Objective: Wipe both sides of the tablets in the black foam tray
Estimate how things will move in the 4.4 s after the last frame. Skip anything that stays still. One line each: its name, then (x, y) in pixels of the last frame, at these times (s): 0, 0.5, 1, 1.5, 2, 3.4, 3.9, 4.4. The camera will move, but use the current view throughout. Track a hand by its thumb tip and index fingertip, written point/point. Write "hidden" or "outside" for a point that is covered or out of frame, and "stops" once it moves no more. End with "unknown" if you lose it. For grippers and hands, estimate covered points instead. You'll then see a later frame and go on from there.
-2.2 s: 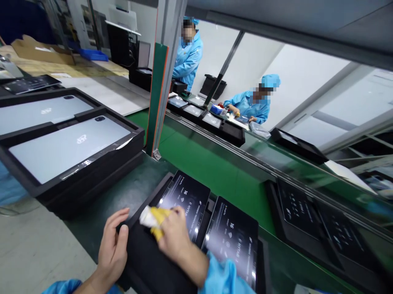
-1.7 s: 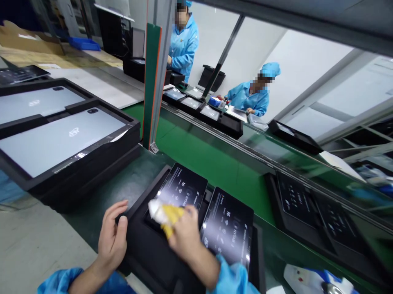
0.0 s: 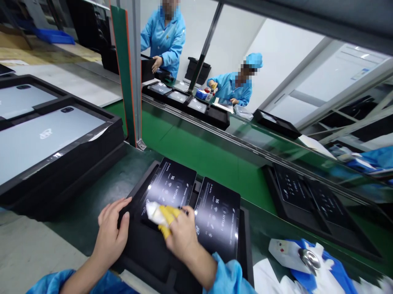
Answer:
white wiping cloth: (154, 213) (179, 195) (168, 222) (187, 153) (188, 166) (146, 214) (167, 155) (193, 168)
black foam tray: (184, 230) (184, 228) (183, 228) (187, 212) (187, 212) (185, 217) (188, 207) (188, 207)
left hand: (127, 214)/(130, 200) (128, 214)/(131, 200) (145, 224)/(145, 202) (141, 221)/(141, 202) (142, 222)/(139, 202) (119, 217)/(121, 207) (143, 218)/(143, 201) unknown
right hand: (161, 226)/(158, 211) (180, 211)/(179, 200) (180, 231)/(177, 217) (189, 158)/(192, 153) (190, 174)/(191, 165) (148, 232)/(145, 217) (170, 162)/(172, 153) (195, 178)/(196, 169)

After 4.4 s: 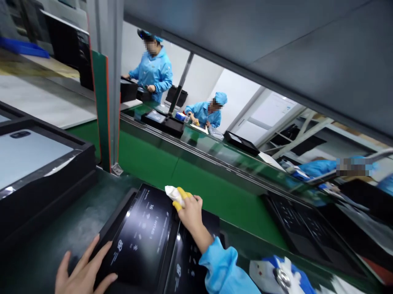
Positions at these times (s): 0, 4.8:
black foam tray: (17, 129) outside
silver-blue tablet: (3, 118) outside
silver-blue tablet: (26, 157) (64, 243)
right hand: (175, 205)/(176, 195) (105, 265)/(119, 233)

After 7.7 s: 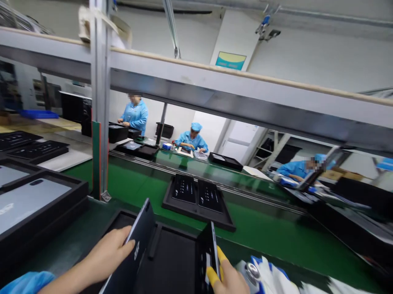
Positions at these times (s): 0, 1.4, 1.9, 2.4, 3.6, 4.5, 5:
silver-blue tablet: (132, 253) (149, 207) (150, 231) (147, 229) (127, 223) (144, 217) (114, 233)
silver-blue tablet: hidden (187, 234) (188, 249) (189, 265) (197, 246) (188, 233) (206, 258)
left hand: (136, 237)/(134, 245) (148, 222)/(145, 207) (145, 253)/(144, 234) (142, 251)/(142, 233) (113, 231)/(109, 227) (131, 225)/(138, 221) (109, 220)/(109, 220)

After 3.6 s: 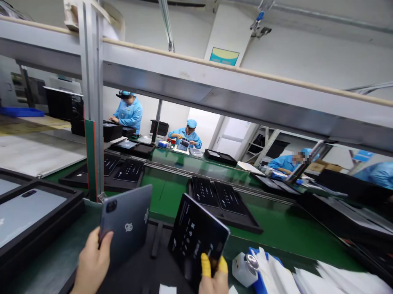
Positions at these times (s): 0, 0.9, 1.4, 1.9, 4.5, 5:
silver-blue tablet: (126, 225) (143, 217) (113, 235) (123, 247) (126, 249) (126, 249)
silver-blue tablet: (196, 241) (188, 229) (206, 252) (173, 255) (179, 266) (179, 266)
left hand: (112, 234)/(107, 229) (131, 226)/(137, 221) (107, 223)/(107, 223) (119, 222)/(120, 217) unknown
right hand: (208, 251)/(217, 249) (197, 247)/(193, 245) (224, 245)/(223, 245) (175, 248)/(173, 217) unknown

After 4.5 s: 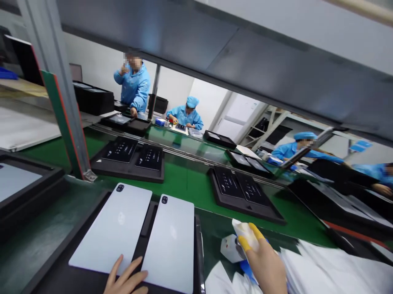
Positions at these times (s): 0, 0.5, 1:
white wiping cloth: hidden (171, 193) (160, 210)

